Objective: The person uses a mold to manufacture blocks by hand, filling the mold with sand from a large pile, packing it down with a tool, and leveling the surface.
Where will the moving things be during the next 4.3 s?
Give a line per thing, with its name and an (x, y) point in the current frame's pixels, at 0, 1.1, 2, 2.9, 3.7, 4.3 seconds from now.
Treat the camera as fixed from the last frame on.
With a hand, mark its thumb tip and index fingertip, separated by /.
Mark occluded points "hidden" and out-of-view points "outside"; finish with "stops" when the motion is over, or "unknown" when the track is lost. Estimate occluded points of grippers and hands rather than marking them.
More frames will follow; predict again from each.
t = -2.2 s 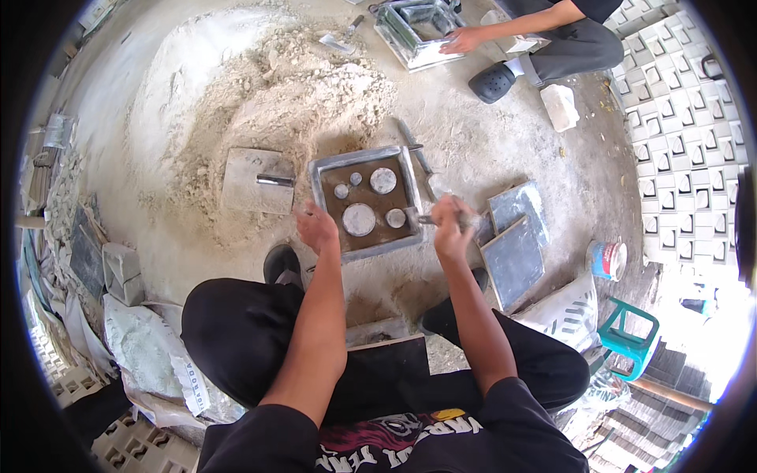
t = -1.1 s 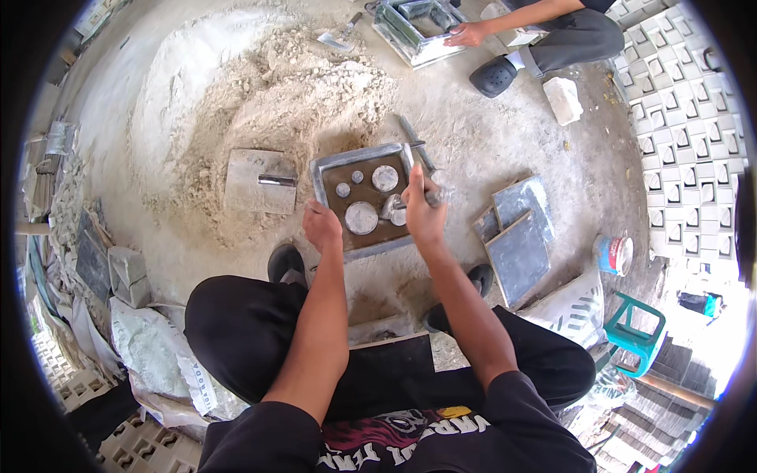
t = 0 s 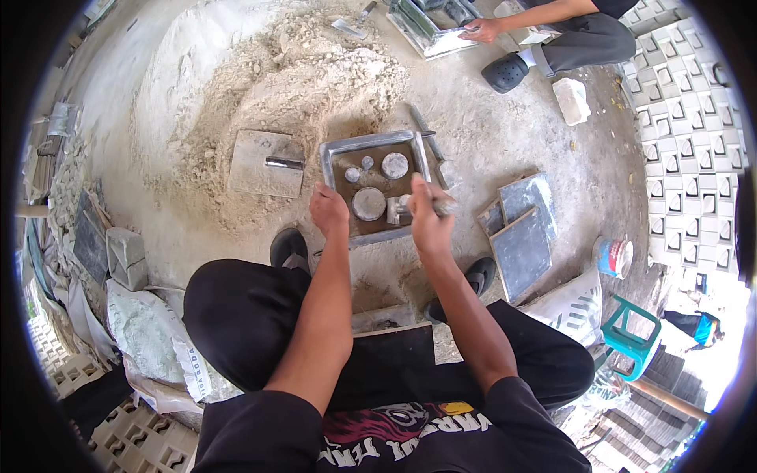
metal tamping tool with flat head: (416, 207) (430, 233) (424, 222) (416, 169) (390, 158) (425, 177)
right hand: (421, 184)/(421, 218) (428, 232)/(439, 241) (432, 209)/(432, 230) (411, 142)/(408, 164) (378, 127)/(380, 154) (431, 154)/(437, 177)

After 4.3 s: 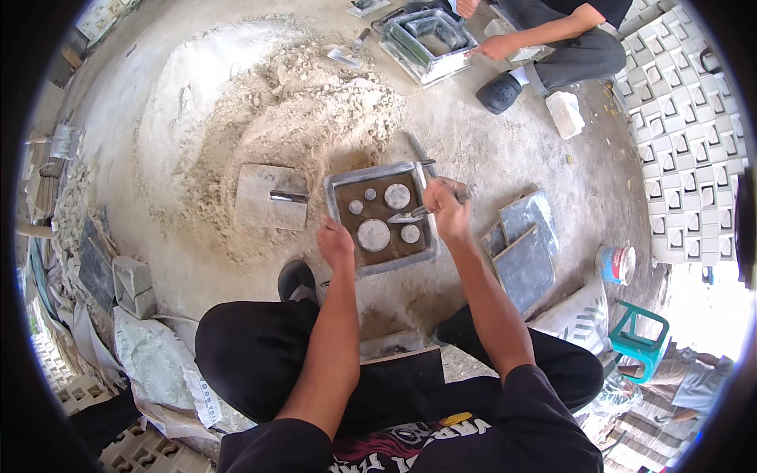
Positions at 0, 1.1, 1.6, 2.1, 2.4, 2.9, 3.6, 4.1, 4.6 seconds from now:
metal tamping tool with flat head: (427, 208) (429, 217) (426, 214) (418, 209) (415, 207) (385, 202) (370, 212) (384, 205) (398, 193)
right hand: (432, 185)/(438, 208) (419, 202)/(430, 222) (422, 194)/(426, 218) (401, 190)/(407, 214) (409, 179)/(414, 208) (369, 182)/(378, 203) (352, 196)/(361, 213) (377, 192)/(389, 213) (390, 166)/(390, 191)

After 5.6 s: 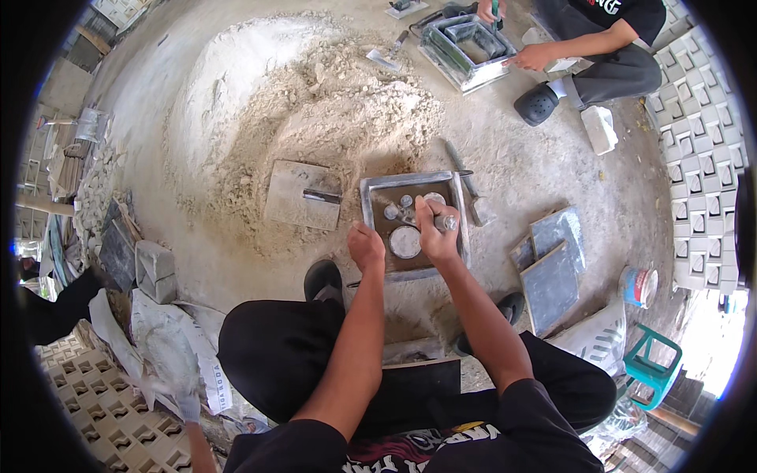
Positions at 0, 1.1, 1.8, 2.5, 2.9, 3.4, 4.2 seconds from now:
metal tamping tool with flat head: (428, 220) (406, 218) (436, 217) (421, 190) (312, 179) (283, 212) (423, 214)
left hand: (358, 223)/(363, 234) (354, 226)/(361, 232) (359, 223)/(364, 231) (375, 199)/(363, 183) (318, 184)/(320, 172) (308, 233)/(305, 227) (403, 218)/(392, 202)
right hand: (422, 198)/(429, 223) (387, 227)/(394, 227) (424, 199)/(435, 217) (397, 142)/(405, 163) (272, 115)/(304, 142) (266, 176)/(282, 187) (421, 208)/(441, 187)

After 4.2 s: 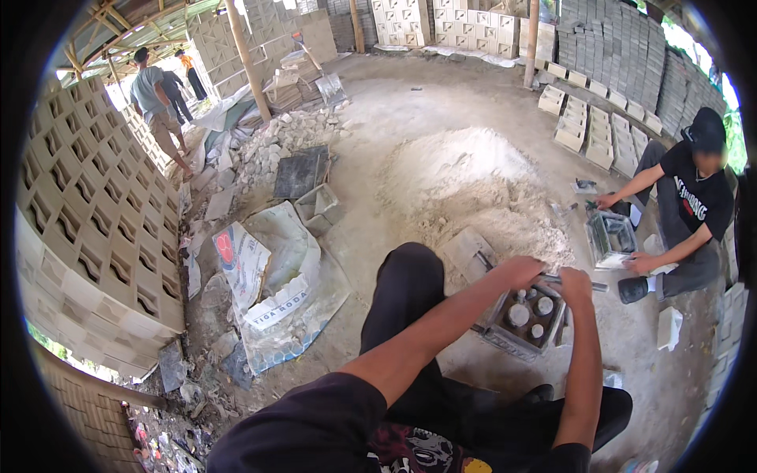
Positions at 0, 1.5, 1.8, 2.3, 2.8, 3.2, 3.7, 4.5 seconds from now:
metal tamping tool with flat head: (556, 280) (549, 369) (564, 359) stops
square metal scoop with handle: (472, 254) (472, 254) (472, 254) (472, 254) (470, 259) (456, 258) (465, 273) (492, 268)
left hand: (542, 282)/(541, 271) (552, 336)/(556, 330) (545, 312)/(547, 306) (458, 260)/(456, 254) (436, 268)/(429, 264) (439, 252)/(434, 255) (445, 255)/(442, 264) (471, 247)/(469, 254)
right hand: (551, 286)/(566, 281) (546, 372)/(548, 374) (570, 345)/(571, 343) (504, 277)/(512, 267) (477, 268)/(485, 265) (459, 257)/(468, 261) (463, 260)/(467, 270) (489, 264)/(493, 273)

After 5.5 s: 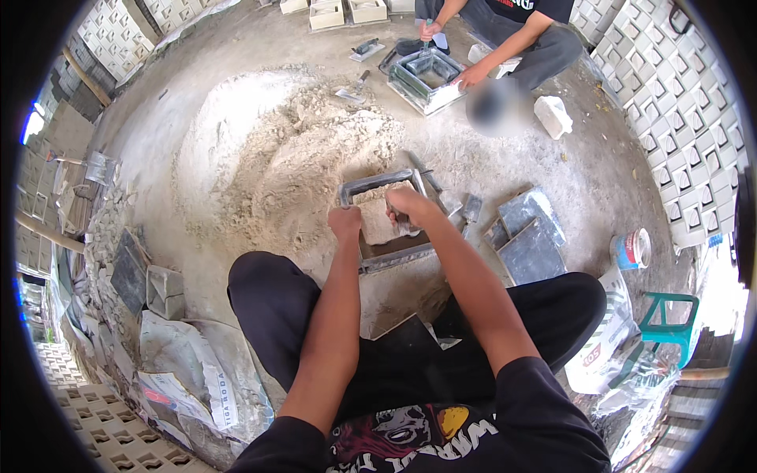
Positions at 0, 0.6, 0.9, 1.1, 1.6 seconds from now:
square metal scoop with handle: (386, 215) (377, 196) (358, 181) (320, 188) (311, 234)
left hand: (349, 210)/(349, 216) (352, 196)/(351, 198) (327, 184)/(327, 184) (292, 205)/(290, 203) (284, 245)/(281, 247)
right hand: (385, 200)/(385, 207) (380, 169)/(380, 172) (355, 157)/(359, 165) (313, 184)/(318, 199) (305, 222)/(314, 233)

